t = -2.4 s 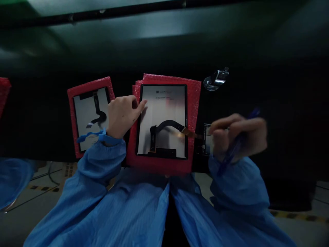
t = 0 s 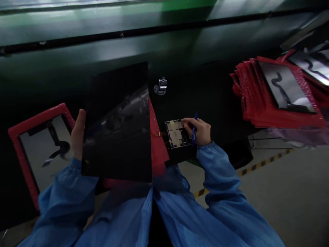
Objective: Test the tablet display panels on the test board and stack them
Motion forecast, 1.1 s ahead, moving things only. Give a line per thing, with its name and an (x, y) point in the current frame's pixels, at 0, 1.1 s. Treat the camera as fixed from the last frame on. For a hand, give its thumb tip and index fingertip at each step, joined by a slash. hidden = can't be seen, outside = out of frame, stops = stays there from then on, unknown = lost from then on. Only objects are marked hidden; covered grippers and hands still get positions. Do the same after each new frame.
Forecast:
tablet display panel with flex cable: (117, 123) (133, 119)
blue pen: (195, 130) (148, 155)
left hand: (86, 109)/(101, 107) (98, 117)/(115, 114)
right hand: (184, 122)/(180, 121) (136, 139)/(136, 133)

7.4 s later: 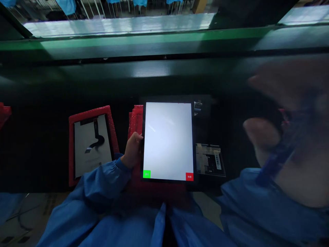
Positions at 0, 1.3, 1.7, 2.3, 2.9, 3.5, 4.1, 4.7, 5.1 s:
tablet display panel with flex cable: (168, 141) (166, 140) (167, 139) (162, 98) (163, 156) (163, 155) (164, 152) stops
blue pen: hidden (224, 158) (220, 156) (210, 149) (218, 125) (199, 153) (195, 154) (194, 154) (208, 145)
red bubble-wrap sleeve: (137, 127) (137, 127) (137, 127) (137, 127) (137, 127) (137, 127) (137, 127) (137, 127) (162, 150)
left hand: (143, 134)/(143, 137) (149, 136)/(137, 139) (142, 132)/(142, 139) (143, 143)/(143, 137) (140, 135)/(151, 129) (170, 150)/(174, 136) (172, 152)/(169, 152) (172, 153)/(170, 153) (145, 133)/(141, 136)

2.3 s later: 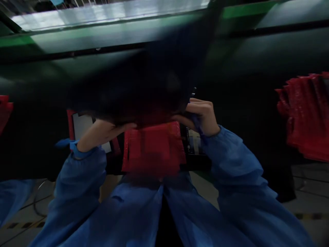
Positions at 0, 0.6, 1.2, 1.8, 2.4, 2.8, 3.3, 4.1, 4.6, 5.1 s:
tablet display panel with flex cable: (149, 79) (155, 138) (155, 137) (155, 134) (156, 133) (155, 134) (149, 136) (93, 134) stops
blue pen: (198, 126) (209, 105) (189, 132) (185, 134) (185, 134) (197, 125) (195, 126) (194, 122) (171, 159) (171, 157)
red bubble-wrap sleeve: (153, 144) (153, 144) (153, 144) (153, 144) (153, 144) (156, 134) (150, 137) (92, 131) stops
left hand: (135, 126)/(136, 121) (133, 120)/(144, 114) (162, 131)/(166, 119) (165, 135)/(162, 135) (165, 136)/(163, 136) (138, 118)/(136, 122) (123, 124)/(122, 132) (61, 131)/(59, 137) (149, 120)/(152, 116) (146, 121)/(152, 117)
right hand: (171, 116)/(173, 117) (184, 106)/(186, 94) (167, 132)/(181, 128) (166, 132)/(178, 129) (165, 134)/(175, 131) (175, 122)/(188, 120) (173, 123)/(185, 120) (174, 115)/(182, 111) (143, 144)/(151, 147) (146, 147)/(153, 154)

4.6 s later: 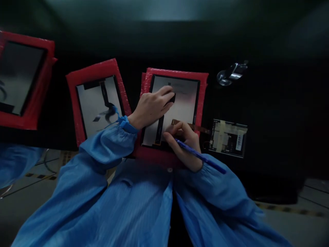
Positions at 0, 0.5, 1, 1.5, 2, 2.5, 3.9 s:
blue pen: (200, 156) (199, 153) (222, 143) (238, 120) (231, 117) (223, 121) (220, 119)
left hand: (172, 102)/(176, 96) (168, 102)/(176, 98) (176, 111)/(178, 112) (173, 94)/(174, 91) (180, 76)/(178, 112) (194, 108)/(187, 108) (191, 107)/(186, 110)
right hand: (164, 132)/(173, 137) (164, 135)/(174, 145) (199, 127)/(207, 128) (199, 108)/(214, 107) (197, 101)/(212, 102) (191, 106)/(210, 106) (191, 106)/(209, 109)

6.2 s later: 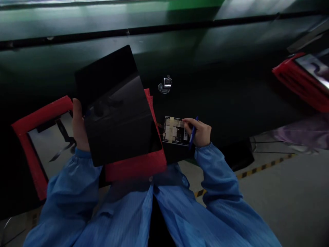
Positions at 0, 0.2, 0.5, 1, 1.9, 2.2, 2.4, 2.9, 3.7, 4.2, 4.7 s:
tablet display panel with flex cable: (118, 106) (119, 107) (121, 109) (130, 116) (135, 118) (136, 118) (134, 118) (135, 115) (145, 129) (143, 130) (143, 125)
blue pen: (193, 134) (192, 134) (192, 133) (164, 145) (190, 93) (173, 83) (158, 102) (168, 106) (168, 88) (161, 71) (157, 79)
clear protective film: hidden hidden hidden (130, 116) (135, 118) (135, 118) (127, 103) (117, 105) (129, 113) (113, 91) (105, 96)
left hand: (79, 95)/(101, 91) (74, 99)/(91, 88) (82, 98)/(98, 90) (98, 101)/(122, 99) (103, 107)/(118, 101) (104, 108)/(120, 105) (104, 106)/(121, 105) (103, 108)/(113, 116) (123, 112)/(132, 122) (113, 110)/(127, 109) (112, 109)/(124, 106)
right hand: (185, 122)/(181, 120) (185, 122)/(180, 121) (185, 121)/(182, 120) (150, 128)/(152, 114) (168, 66)/(169, 53) (149, 68)/(155, 77) (137, 90)/(145, 94) (150, 121)/(143, 122) (136, 72)/(143, 84) (143, 70)/(136, 44) (139, 72)/(136, 65)

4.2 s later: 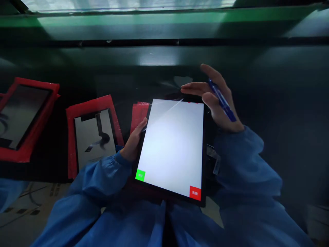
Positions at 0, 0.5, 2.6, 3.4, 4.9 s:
tablet display panel with flex cable: (172, 149) (172, 143) (169, 139) (168, 136) (159, 186)
blue pen: (222, 101) (205, 102) (207, 173) (235, 175) (230, 160)
clear protective film: (157, 106) (144, 105) (169, 139) (168, 136) hidden
left hand: (148, 120)/(161, 123) (146, 118)/(159, 119) (148, 118)/(160, 119) (144, 117)/(158, 117) (132, 154)/(147, 143)
right hand: (201, 96)/(199, 66) (189, 92)/(184, 81) (180, 151)/(176, 139) (226, 151)/(221, 147) (193, 153)/(195, 144)

